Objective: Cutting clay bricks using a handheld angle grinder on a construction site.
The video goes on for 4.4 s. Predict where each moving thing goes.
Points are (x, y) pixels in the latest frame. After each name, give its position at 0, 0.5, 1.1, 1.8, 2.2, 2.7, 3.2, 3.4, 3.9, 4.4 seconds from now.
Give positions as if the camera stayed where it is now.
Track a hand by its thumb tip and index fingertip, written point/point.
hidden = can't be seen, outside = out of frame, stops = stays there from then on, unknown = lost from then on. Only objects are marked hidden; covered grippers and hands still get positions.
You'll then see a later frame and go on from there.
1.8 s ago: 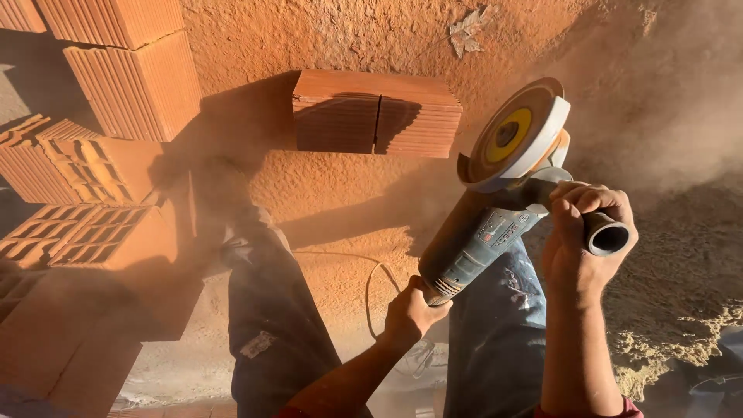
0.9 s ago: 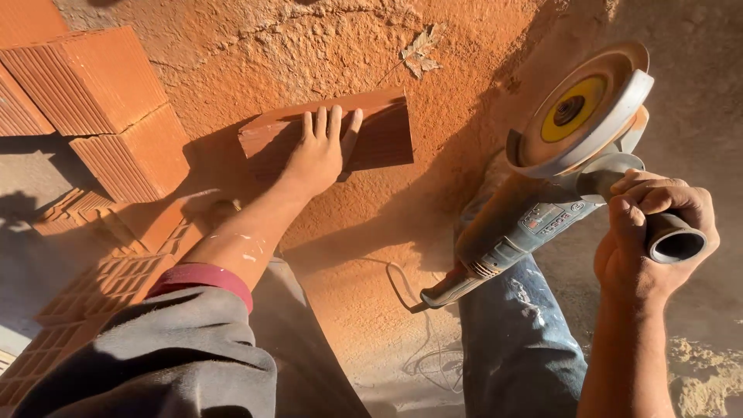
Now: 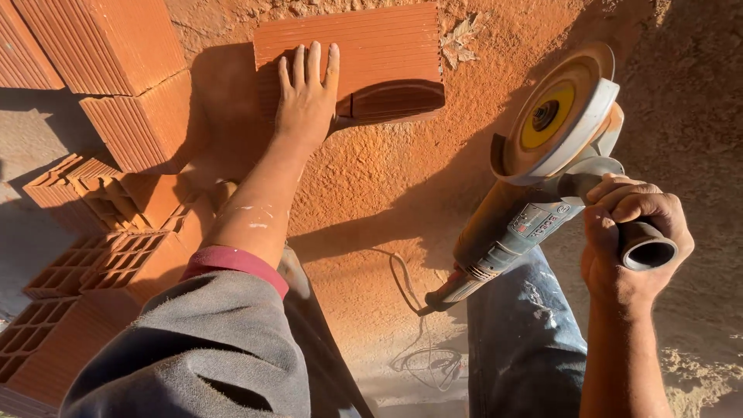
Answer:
blue angle grinder: (532, 209) (475, 220) (394, 219) (374, 229) (376, 224) (379, 220) (377, 216) (374, 210) (372, 207) (371, 202)
ribbed orange clay brick: (348, 66) (357, 91) stops
left hand: (325, 99)/(336, 47) (412, 258)/(391, 224) (420, 318)/(402, 289) (419, 328)/(405, 321) (420, 322)/(410, 316) (423, 317)/(412, 313) (423, 314)/(411, 308) (419, 311)/(407, 304) (418, 310)/(404, 303) (417, 306)/(403, 299)
right hand: (593, 214)/(618, 233) (527, 228)/(551, 240) (377, 212)/(389, 214) (358, 191)/(366, 186) (365, 177)/(373, 172) (364, 169)/(370, 168) (358, 165)/(367, 165) (357, 160)/(365, 161) (360, 155)/(365, 154) (359, 147)/(365, 148)

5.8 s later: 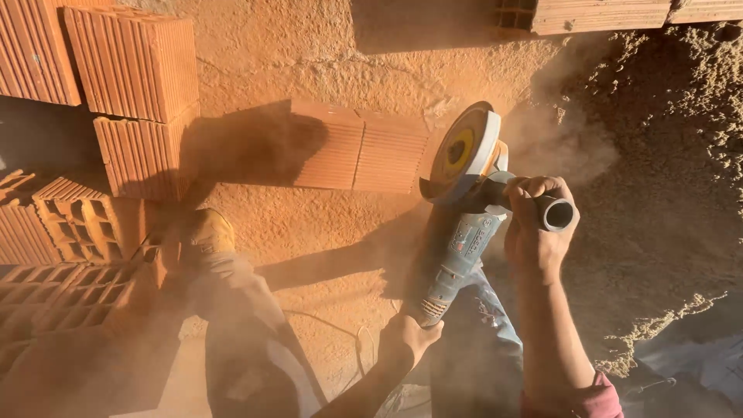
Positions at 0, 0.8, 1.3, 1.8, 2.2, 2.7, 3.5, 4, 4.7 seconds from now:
blue angle grinder: (468, 217) (529, 215) (580, 174) (576, 168) (563, 163) (545, 170) (438, 214) (410, 222) (417, 218)
ribbed orange clay brick: (360, 149) (360, 149) (360, 149) (360, 127) (359, 160) (366, 123) (352, 115) stops
left hand: (441, 327)/(421, 309) (485, 311)/(463, 296) (455, 230)/(435, 217) (380, 146)/(378, 127) (367, 183)/(384, 156) (373, 148)/(395, 121) (450, 320)/(416, 308) (439, 323)/(422, 319) (448, 324)/(423, 318)
right hand: (512, 193)/(528, 194) (594, 183)/(610, 186) (646, 167)/(662, 177) (633, 172)/(647, 183) (624, 163)/(641, 174) (602, 165)/(623, 180) (463, 181)/(480, 178) (423, 175)/(433, 172) (426, 172)/(437, 170)

